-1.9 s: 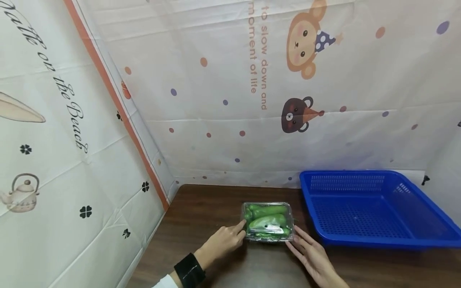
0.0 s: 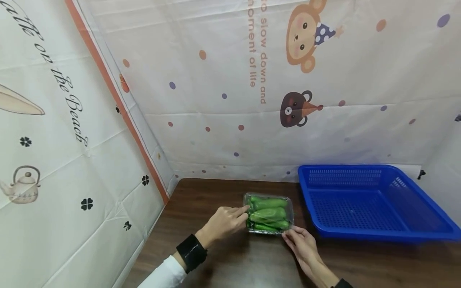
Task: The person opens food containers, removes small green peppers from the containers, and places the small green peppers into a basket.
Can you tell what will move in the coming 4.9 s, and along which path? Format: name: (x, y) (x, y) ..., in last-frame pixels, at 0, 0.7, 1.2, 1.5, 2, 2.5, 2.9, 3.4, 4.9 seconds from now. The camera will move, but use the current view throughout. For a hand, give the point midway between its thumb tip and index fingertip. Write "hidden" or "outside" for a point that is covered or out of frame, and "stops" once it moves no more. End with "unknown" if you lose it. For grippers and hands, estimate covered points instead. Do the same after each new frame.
right hand: (292, 233) (291, 232) (287, 231) (287, 232) (290, 226) (289, 225) (289, 222) (291, 191) (298, 181)

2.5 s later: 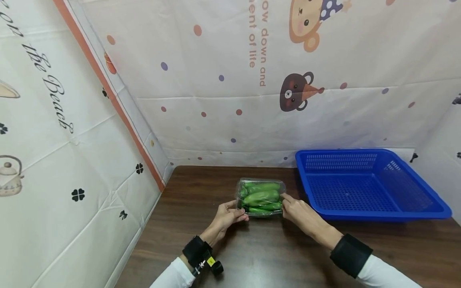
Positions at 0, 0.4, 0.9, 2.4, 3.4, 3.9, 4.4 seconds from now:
tapered light green pepper: (261, 197) (261, 197) (261, 197) (261, 197) (261, 197) (266, 209) (264, 210)
right hand: (287, 211) (288, 209) (290, 178) (297, 168) (286, 175) (268, 204) (266, 209)

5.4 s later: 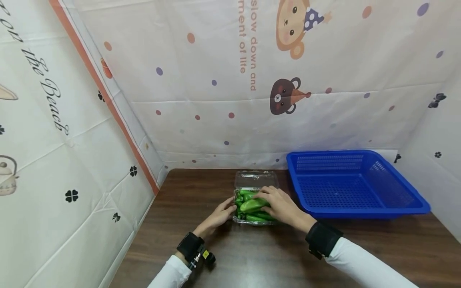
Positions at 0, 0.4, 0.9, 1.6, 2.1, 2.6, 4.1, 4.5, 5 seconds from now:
tapered light green pepper: (256, 205) (258, 195) (265, 171) (281, 139) (297, 120) (313, 113) (335, 125) (336, 129) (337, 136)
right hand: (259, 206) (263, 197) (270, 173) (287, 140) (302, 120) (317, 110) (340, 123) (341, 128) (342, 134)

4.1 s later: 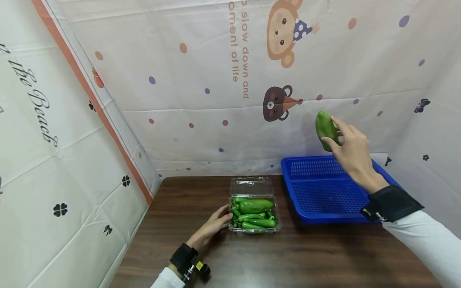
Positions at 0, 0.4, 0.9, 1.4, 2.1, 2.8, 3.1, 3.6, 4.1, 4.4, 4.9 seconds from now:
tapered light green pepper: (326, 130) (328, 134) (328, 141) (328, 149) (323, 159) (319, 170) (311, 181) (307, 191) (303, 196) (303, 198) (305, 199)
right hand: (331, 128) (332, 133) (333, 139) (334, 148) (329, 157) (323, 168) (315, 179) (311, 189) (305, 193) (305, 196) (305, 185)

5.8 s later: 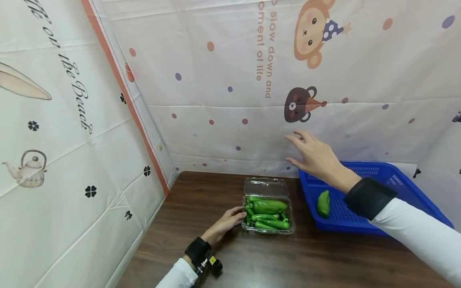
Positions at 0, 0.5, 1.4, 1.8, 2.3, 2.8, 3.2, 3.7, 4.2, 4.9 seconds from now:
plump green pepper with long stem: (269, 207) (269, 207) (269, 207) (266, 207) (266, 207) (266, 204) (268, 192) (272, 182) (273, 175) (282, 166)
right hand: (289, 149) (278, 159) (273, 197) (270, 207) (270, 208) (270, 204) (273, 195) (277, 184) (278, 177) (287, 167)

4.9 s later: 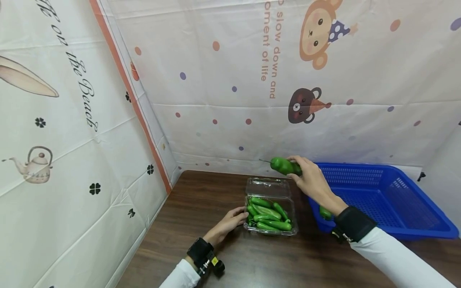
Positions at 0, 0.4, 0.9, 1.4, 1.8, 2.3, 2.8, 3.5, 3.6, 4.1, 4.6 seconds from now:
plump green pepper with long stem: (285, 166) (291, 160) (304, 146) (311, 139) (318, 135) (327, 135) (341, 136) (351, 145) (352, 145) (355, 152) (356, 161)
right hand: (290, 168) (297, 161) (310, 148) (317, 142) (324, 138) (334, 137) (349, 138) (360, 146) (361, 147) (364, 153) (364, 163)

